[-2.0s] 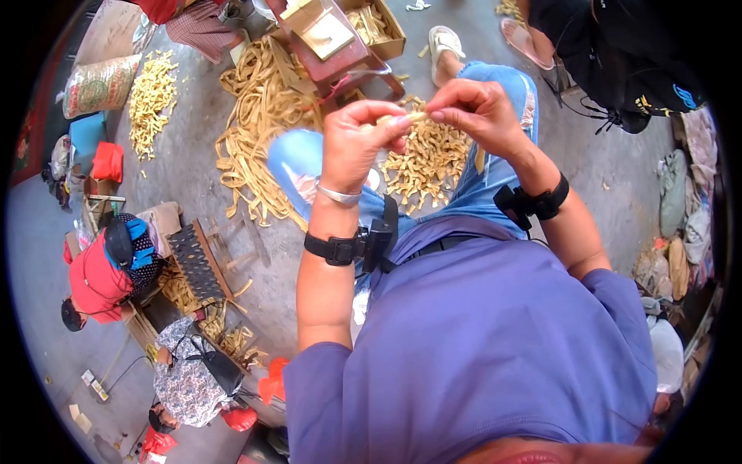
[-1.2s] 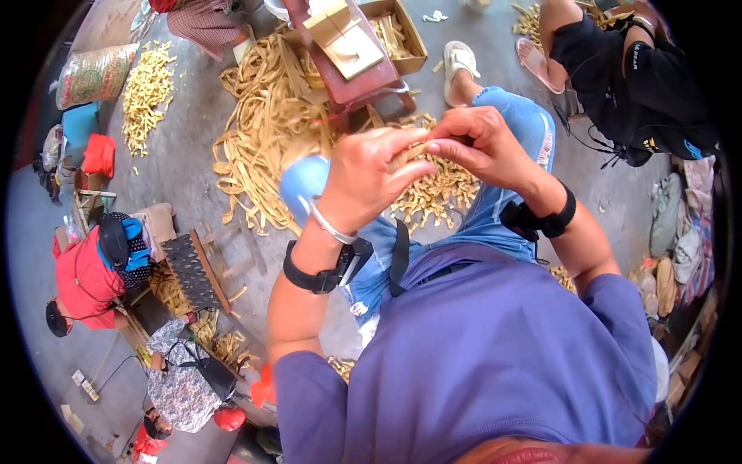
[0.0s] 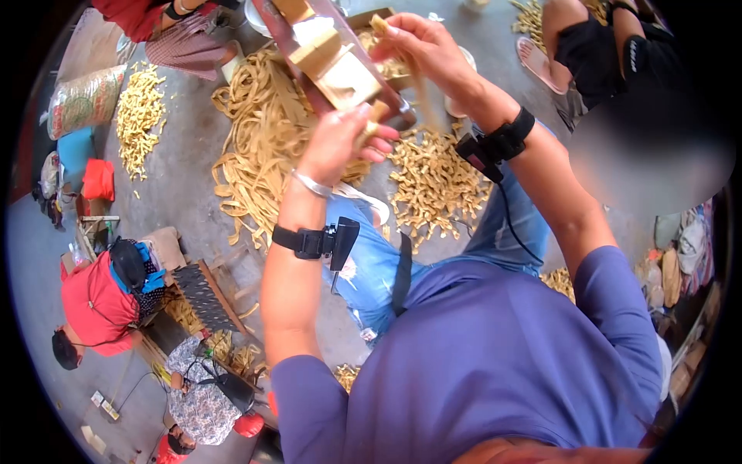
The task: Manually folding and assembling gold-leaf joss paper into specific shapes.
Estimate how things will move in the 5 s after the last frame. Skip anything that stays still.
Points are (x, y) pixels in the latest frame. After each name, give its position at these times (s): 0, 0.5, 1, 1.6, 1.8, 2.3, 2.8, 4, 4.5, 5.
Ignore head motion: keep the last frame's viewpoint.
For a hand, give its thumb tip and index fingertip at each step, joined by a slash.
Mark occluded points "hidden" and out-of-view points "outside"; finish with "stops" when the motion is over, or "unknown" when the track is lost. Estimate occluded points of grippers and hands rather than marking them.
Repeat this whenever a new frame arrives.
short golden-yellow strip: (388, 35) (455, 165) (492, 210) (493, 230) (488, 219) (461, 240) (447, 227) (489, 227) (499, 227) (475, 213)
left hand: (365, 105)/(387, 116) (452, 157)/(457, 147) (493, 218)/(493, 218) (478, 231)/(475, 236) (486, 237)/(478, 228) (432, 248)/(431, 257) (423, 230)/(427, 219) (479, 224)/(479, 214) (483, 239)/(484, 237) (473, 225)/(470, 203)
right hand: (385, 30)/(376, 34) (494, 189)/(484, 180) (493, 196)/(488, 189) (497, 240)/(489, 228) (490, 230)/(483, 209) (498, 234)/(494, 228) (469, 220)/(465, 212) (501, 251)/(494, 240) (494, 231)/(501, 221) (494, 218)/(493, 193)

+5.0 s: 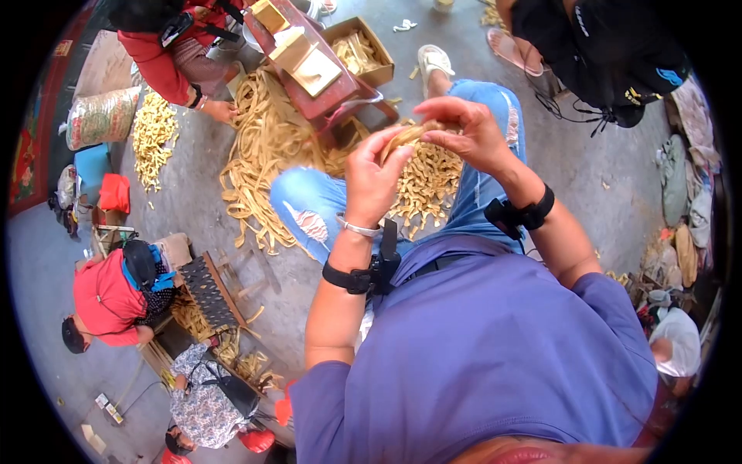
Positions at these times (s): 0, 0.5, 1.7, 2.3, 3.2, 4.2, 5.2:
short golden-yellow strip: (408, 135) (312, 68) (332, 53) (332, 59) (370, 92) (392, 37) (368, 41)
left hand: (409, 147)/(405, 132) (302, 73)/(307, 76) (323, 48)/(327, 51) (330, 57)/(335, 68) (405, 103)/(382, 87) (295, 139)/(304, 135) (234, 224)/(233, 221)
right hand: (425, 135)/(418, 113) (324, 56)/(316, 43) (348, 54)/(336, 50) (353, 82)/(361, 70) (397, 82)/(385, 67) (402, 19)/(400, 17) (366, 39)/(368, 35)

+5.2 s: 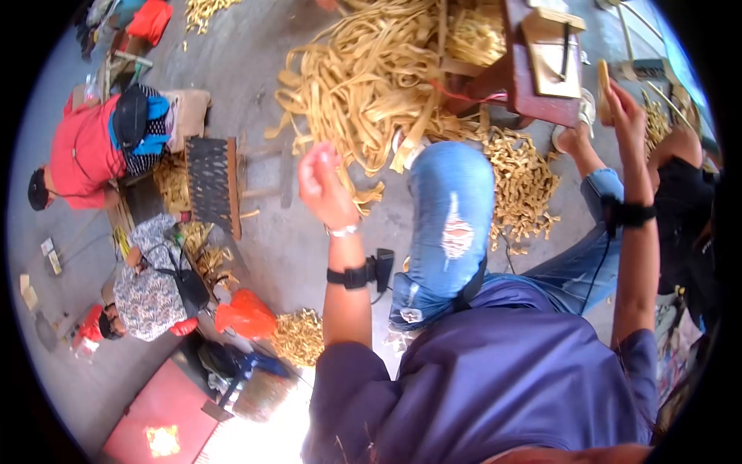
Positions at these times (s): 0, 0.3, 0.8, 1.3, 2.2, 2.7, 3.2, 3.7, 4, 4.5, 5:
long golden-yellow strip: (364, 195) (357, 191) (339, 145) (370, 330) (405, 321) (446, 315) (537, 305) (566, 303) (566, 308) (584, 307) (590, 292)
left hand: (323, 156)/(321, 147) (367, 190)/(367, 190) (332, 146)/(326, 145) (254, 450)/(228, 438) (332, 269)/(278, 238) (368, 283)/(404, 258) (516, 286)/(535, 245) (554, 316)/(543, 328) (560, 311)/(549, 327) (574, 331)/(588, 293) (592, 309)/(614, 282)
right hand: (608, 89)/(605, 80) (617, 98)/(614, 85) (565, 161)/(558, 153) (607, 117)/(550, 70) (512, 304)/(502, 268) (543, 321)/(531, 297) (564, 311)/(562, 303) (590, 325)/(592, 328) (578, 331)/(588, 334) (596, 320)/(605, 316) (600, 307)/(605, 291)

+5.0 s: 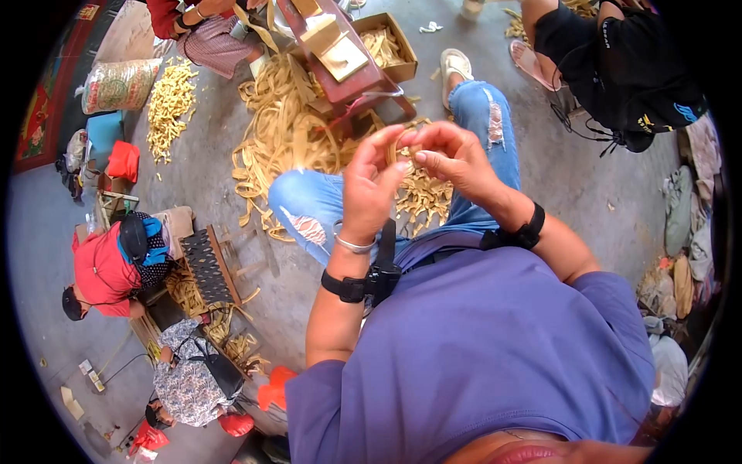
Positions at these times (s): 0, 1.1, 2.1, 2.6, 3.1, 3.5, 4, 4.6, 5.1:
long golden-yellow strip: (405, 153) (389, 148) (393, 148) (403, 170) (426, 132) (384, 181) (381, 197) (377, 196) (383, 191)
left hand: (402, 159)/(398, 127) (388, 143)/(390, 133) (411, 167)/(405, 158) (387, 176)/(395, 130) (329, 182)/(324, 171) (379, 188)/(362, 180) (370, 208)/(357, 218) (360, 198)/(342, 180) (363, 212)/(358, 216)
right hand: (418, 155)/(416, 142) (409, 161)/(410, 155) (408, 164)/(408, 181) (405, 172)/(407, 188) (455, 134)/(450, 135) (408, 193)/(402, 170) (382, 228)/(355, 182) (406, 191)/(409, 182) (414, 179)/(418, 172)

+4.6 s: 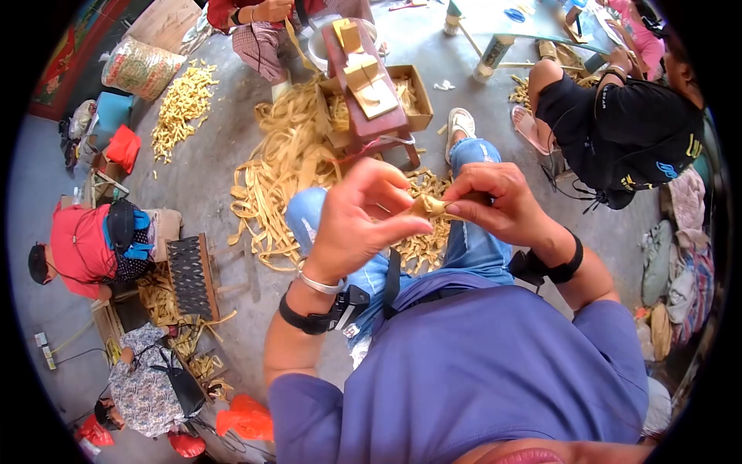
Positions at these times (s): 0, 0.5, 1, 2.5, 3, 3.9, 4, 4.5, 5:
long golden-yellow strip: (430, 206) (432, 205) (401, 153) (377, 109) (412, 120) (463, 204) (472, 175) (443, 174) (461, 159)
left hand: (420, 204)/(404, 189) (414, 220)/(405, 225) (425, 153)/(424, 144) (357, 105)/(358, 108) (414, 141)/(416, 139) (452, 195)/(456, 198) (453, 181)/(457, 166) (427, 156)/(433, 161) (455, 169)/(451, 143)
right hand: (452, 207)/(454, 200) (459, 197)/(463, 193) (435, 165)/(436, 155) (397, 105)/(398, 104) (423, 118)/(421, 112) (496, 204)/(487, 205) (495, 189)/(491, 186) (480, 196)/(460, 176) (472, 163)/(472, 140)

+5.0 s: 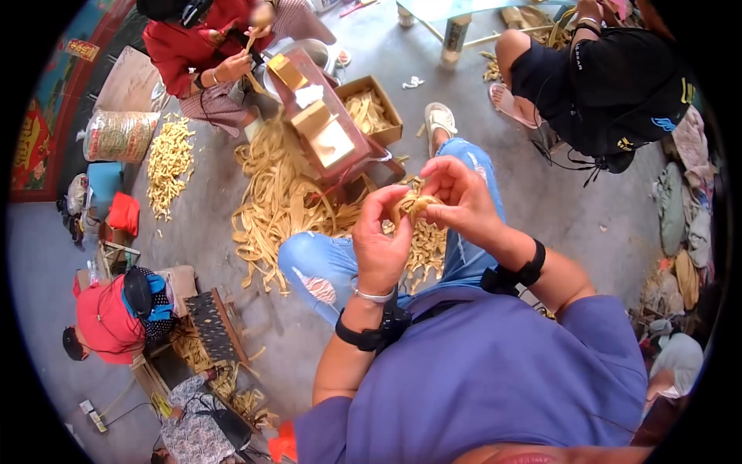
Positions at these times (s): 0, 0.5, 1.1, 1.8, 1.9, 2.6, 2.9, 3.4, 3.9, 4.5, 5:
long golden-yellow strip: (413, 204) (418, 218) (389, 216) (387, 226) (394, 229) (391, 226) (383, 217) (331, 149) (324, 133) (365, 165) (418, 185)
left hand: (410, 214)/(399, 188) (410, 228)/(407, 198) (367, 210)/(374, 211) (374, 222)/(385, 221) (375, 217)/(390, 227) (387, 240)/(384, 234) (375, 221)/(373, 219) (320, 153)/(322, 151) (311, 137)/(315, 138) (351, 160)/(365, 155) (399, 204)/(406, 197)
right hand: (424, 209)/(421, 180) (416, 218)/(423, 205) (404, 223)/(402, 207) (417, 236)/(416, 227) (408, 237)/(407, 232) (410, 223)/(410, 218) (390, 227)/(380, 210) (345, 141)/(342, 137) (330, 127)/(334, 125) (371, 175)/(367, 169) (426, 176)/(421, 174)

